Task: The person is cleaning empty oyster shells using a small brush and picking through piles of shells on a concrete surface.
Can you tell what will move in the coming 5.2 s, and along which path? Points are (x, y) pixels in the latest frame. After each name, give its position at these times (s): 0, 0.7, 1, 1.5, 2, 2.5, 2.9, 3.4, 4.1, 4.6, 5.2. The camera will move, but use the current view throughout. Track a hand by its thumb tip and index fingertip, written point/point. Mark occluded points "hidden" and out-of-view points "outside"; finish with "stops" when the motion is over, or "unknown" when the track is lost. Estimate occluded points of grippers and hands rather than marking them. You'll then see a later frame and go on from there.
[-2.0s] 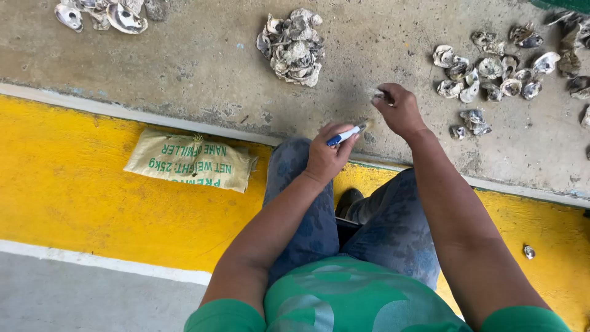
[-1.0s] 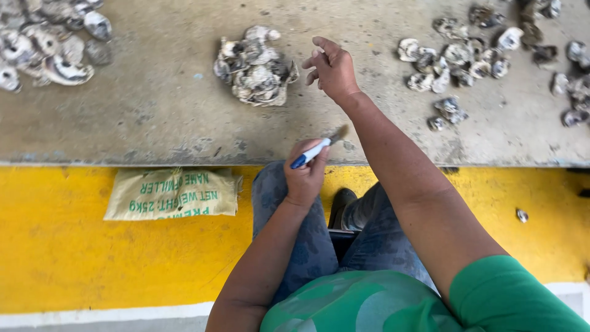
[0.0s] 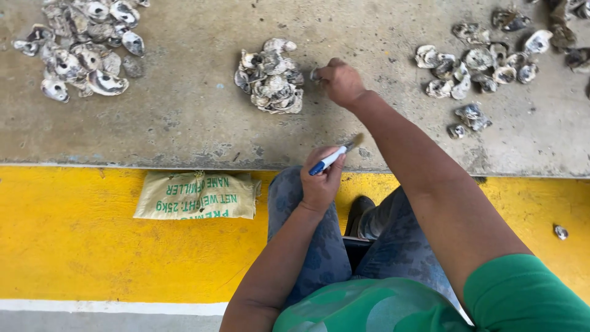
small blue and white brush: (335, 156) (343, 158) (341, 148) (339, 141) (339, 144) (340, 90) (318, 70) (346, 159) (335, 130) (370, 142) (355, 135)
small gray and white oyster shell: (315, 75) (313, 71) (308, 76) (316, 65) (316, 65) (316, 65) (304, 46) (308, 56) stops
cupped cream-white oyster shell: (504, 75) (504, 75) (504, 75) (504, 75) (506, 73) (412, 128) (398, 128) (377, 133) (380, 140) stops
left hand: (343, 155)/(340, 148) (351, 159)/(348, 151) (348, 149)/(344, 140) (346, 142)/(344, 134) (344, 143)/(342, 135) (341, 90)/(339, 81) (310, 70)/(314, 60) (352, 159)/(351, 149) (346, 134)/(345, 129) (374, 143)/(373, 138) (363, 138)/(362, 133)
right hand: (323, 79)/(315, 75) (314, 74)/(311, 63) (306, 87)/(304, 70) (471, 98)/(465, 100) (504, 90)/(503, 83) (415, 130)/(414, 122) (401, 130)/(395, 128) (389, 125)/(373, 125) (388, 131)/(375, 130) stops

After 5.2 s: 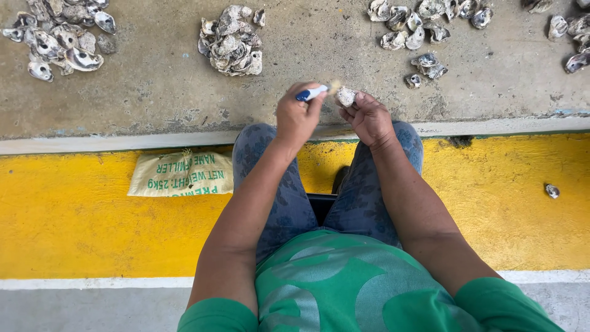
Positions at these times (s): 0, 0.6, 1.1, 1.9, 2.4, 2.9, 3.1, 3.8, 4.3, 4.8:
small blue and white brush: (318, 91) (314, 94) (323, 103) (328, 99) (308, 86) (325, 96) (326, 103) (318, 95) (309, 92) (329, 102)
left hand: (325, 94)/(325, 89) (322, 98)/(321, 93) (329, 104)/(328, 98) (330, 100)/(329, 95) (315, 90)/(314, 86) (332, 101)/(330, 96) (331, 107)/(329, 97) (323, 99)/(321, 95) (317, 94)/(315, 88) (331, 103)/(328, 98)

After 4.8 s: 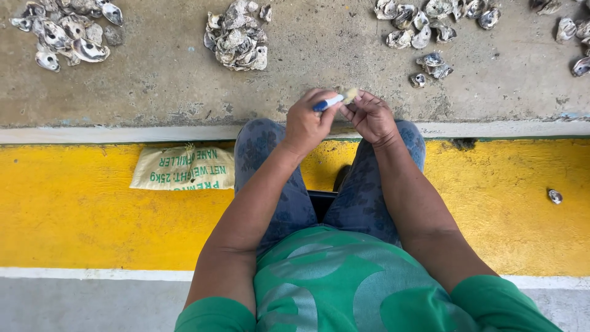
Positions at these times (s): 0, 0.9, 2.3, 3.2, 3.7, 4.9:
small blue and white brush: (334, 101) (333, 111) (342, 120) (346, 125) (330, 113) (338, 112)
left hand: (335, 101)/(332, 96) (336, 113)/(337, 105) (343, 124)/(347, 111) (343, 123)/(350, 119) (339, 114)/(335, 102) (336, 120)/(339, 106)

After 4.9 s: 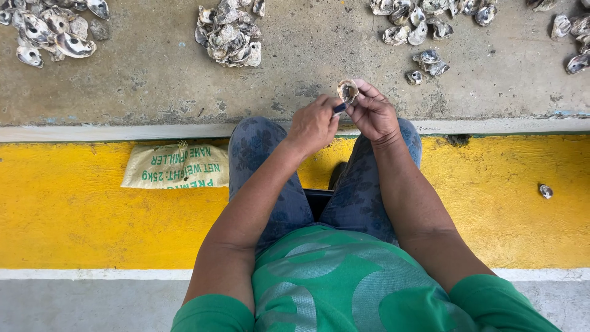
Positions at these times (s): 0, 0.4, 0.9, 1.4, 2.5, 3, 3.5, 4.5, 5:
small blue and white brush: (338, 109) (344, 112) (325, 105) (338, 106) (346, 116) (328, 107) (343, 120) (335, 114) (330, 114)
left hand: (337, 116)/(339, 102) (341, 123)/(349, 97) (333, 112)/(331, 107) (344, 106)/(346, 97) (350, 118)/(351, 109) (334, 110)/(337, 100) (347, 121)/(349, 108) (342, 120)/(343, 105) (334, 117)/(335, 104)
right hand: (361, 96)/(355, 80) (361, 94)/(353, 80) (359, 93)/(353, 80) (362, 90)/(353, 83) (364, 85)/(354, 87) (364, 87)/(356, 87) (363, 85)/(352, 85) (366, 85)/(357, 83) (360, 88)/(352, 84)

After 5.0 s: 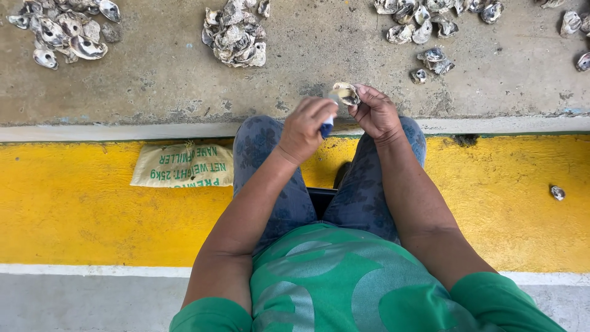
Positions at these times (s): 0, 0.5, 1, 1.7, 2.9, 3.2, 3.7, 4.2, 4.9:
small blue and white brush: (331, 114) (312, 105) (340, 112) (321, 96) (331, 97) (326, 92) (333, 92) (335, 100) (336, 100)
left hand: (335, 117)/(336, 105) (322, 106)/(318, 95) (341, 112)/(341, 101) (328, 96)/(324, 88) (337, 98)/(334, 90) (335, 92)/(331, 86) (336, 92)/(335, 87) (342, 102)/(338, 94) (337, 99)/(334, 93)

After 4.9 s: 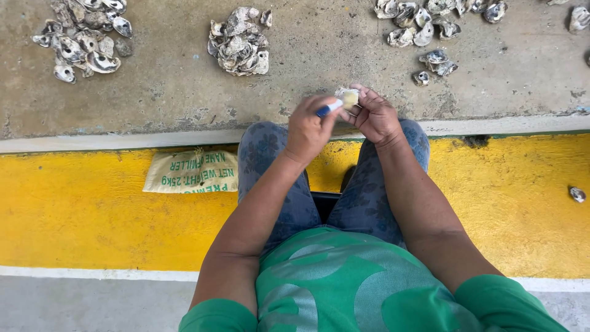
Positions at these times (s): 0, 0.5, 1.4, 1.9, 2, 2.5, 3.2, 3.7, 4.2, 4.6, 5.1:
small blue and white brush: (335, 106) (323, 96) (315, 97) (319, 103) (318, 104) (321, 104) (327, 110) (335, 104) (323, 77) (324, 79) (345, 97)
cupped cream-white oyster shell: (348, 97) (344, 102) (345, 98) (347, 96) (348, 96) (351, 94) (361, 90) (369, 82) (371, 78) (373, 78) (374, 74)
left hand: (335, 105)/(333, 100) (328, 97)/(327, 97) (320, 101)/(318, 99) (324, 104)/(321, 99) (325, 103)/(321, 98) (326, 107)/(321, 100) (333, 111)/(330, 104) (343, 103)/(341, 95) (333, 82)/(332, 75) (335, 83)/(332, 79) (350, 100)/(345, 89)
right hand: (364, 93)/(352, 84) (355, 103)/(349, 92) (357, 102)/(352, 90) (360, 97)/(354, 86) (360, 99)/(353, 87) (363, 97)/(357, 85) (377, 89)/(366, 79) (390, 81)/(379, 73) (389, 81)/(382, 69) (387, 83)/(384, 69) (390, 82)/(387, 68)

